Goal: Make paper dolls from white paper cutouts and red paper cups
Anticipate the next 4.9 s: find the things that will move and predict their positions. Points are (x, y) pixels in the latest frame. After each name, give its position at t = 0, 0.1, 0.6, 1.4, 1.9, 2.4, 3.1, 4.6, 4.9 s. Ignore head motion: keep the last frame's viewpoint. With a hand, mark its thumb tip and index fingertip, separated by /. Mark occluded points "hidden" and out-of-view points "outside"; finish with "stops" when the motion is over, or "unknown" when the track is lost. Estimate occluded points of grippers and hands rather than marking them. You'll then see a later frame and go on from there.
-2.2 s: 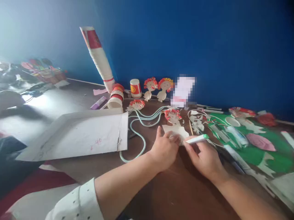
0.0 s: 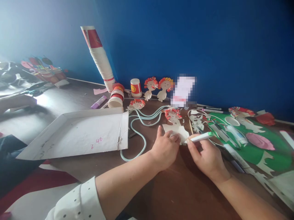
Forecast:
white marker with green end: (201, 137) (203, 138) (209, 133) hidden hidden (194, 135) (194, 135) (195, 140) (200, 140)
white paper doll cutout: (182, 134) (182, 134) (183, 134) (185, 133) (197, 128) (200, 114) (192, 112) stops
left hand: (175, 147)/(182, 140) (176, 147)/(182, 140) (177, 146)/(182, 140) (177, 144)/(184, 139) (170, 135)/(178, 132) (193, 108)/(193, 115) (195, 111)/(188, 114) (196, 111)/(192, 112) (197, 111)/(192, 112)
right hand: (189, 140)/(189, 139) (191, 140)/(191, 138) (201, 133)/(203, 134) (189, 132)/(190, 125) (206, 126)/(208, 119) (209, 112)/(211, 105) (204, 118)/(201, 117) (195, 130)/(197, 130) (196, 129)/(198, 128)

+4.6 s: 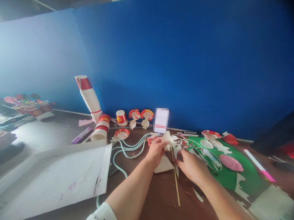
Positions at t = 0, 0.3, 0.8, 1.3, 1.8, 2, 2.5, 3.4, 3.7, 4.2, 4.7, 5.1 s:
white marker with green end: (177, 169) (181, 169) (197, 138) (196, 145) (197, 151) (196, 157) (194, 159) (194, 159) (185, 160) stops
white paper doll cutout: (169, 141) (169, 140) (168, 140) (169, 142) (175, 148) (177, 150) (176, 152) (175, 150) (173, 148) (174, 147) (174, 146) (169, 143)
black-handled scissors: (193, 176) (193, 176) (193, 176) (193, 176) (193, 176) (193, 176) (193, 176) (193, 176) (193, 176) (195, 177) (197, 167) (199, 158)
left hand: (171, 140)/(169, 140) (171, 140)/(169, 140) (170, 140)/(167, 140) (171, 140)/(167, 142) (177, 146)/(171, 147) (180, 151)/(174, 150) (178, 148)/(174, 149) (177, 147)/(172, 149) (174, 146)/(170, 146) (176, 149)/(172, 143) (173, 144)/(169, 143) (170, 142)/(166, 143)
right hand: (175, 158)/(177, 158) (177, 157)/(179, 155) (190, 137)/(191, 136) (188, 143)/(193, 138) (185, 146)/(188, 143) (184, 150)/(186, 147) (183, 153)/(185, 148) (191, 155)/(187, 145) (202, 161)/(194, 147) (205, 184)/(200, 181) unknown

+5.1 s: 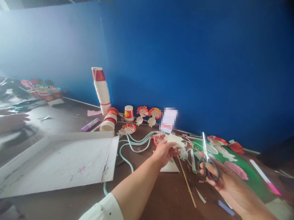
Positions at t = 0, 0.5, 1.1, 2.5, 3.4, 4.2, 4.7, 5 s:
white paper doll cutout: (176, 142) (171, 139) (173, 137) stops
black-handled scissors: (207, 160) (189, 150) (190, 156) (188, 156) stops
left hand: (178, 142)/(173, 143) (175, 138)/(172, 135) (178, 138)/(175, 135) (178, 138)/(176, 136) (183, 142)/(179, 139) stops
right hand: (208, 163)/(201, 155) (189, 150)/(184, 149) (186, 157)/(181, 155) (184, 159)/(180, 156) (182, 156)/(178, 155) (183, 158)/(179, 157) (182, 158)/(179, 158) (181, 160)/(179, 159)

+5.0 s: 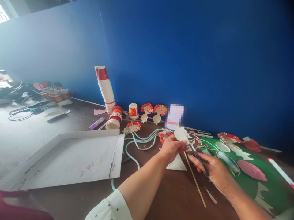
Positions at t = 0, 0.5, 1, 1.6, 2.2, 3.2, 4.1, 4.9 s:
left hand: (190, 141)/(186, 138) (192, 141)/(188, 140) (188, 138)/(185, 139) (189, 138)/(186, 139) (190, 140)/(186, 142) stops

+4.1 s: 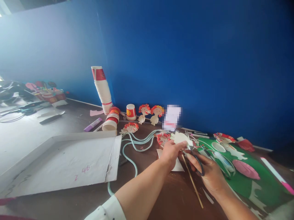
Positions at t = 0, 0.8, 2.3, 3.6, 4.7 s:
white paper doll cutout: (181, 139) (181, 139) (181, 139) (186, 143) (191, 153)
black-handled scissors: (194, 155) (194, 155) (193, 156) (206, 149) (204, 151)
left hand: (189, 141)/(184, 145) (187, 141)/(184, 144) (188, 142)/(184, 145) (195, 149)/(189, 150) (197, 152)/(188, 151)
right hand: (188, 155)/(184, 152) (188, 155)/(185, 153) (188, 156)/(185, 153) (197, 149)/(197, 142) (195, 152)/(196, 146)

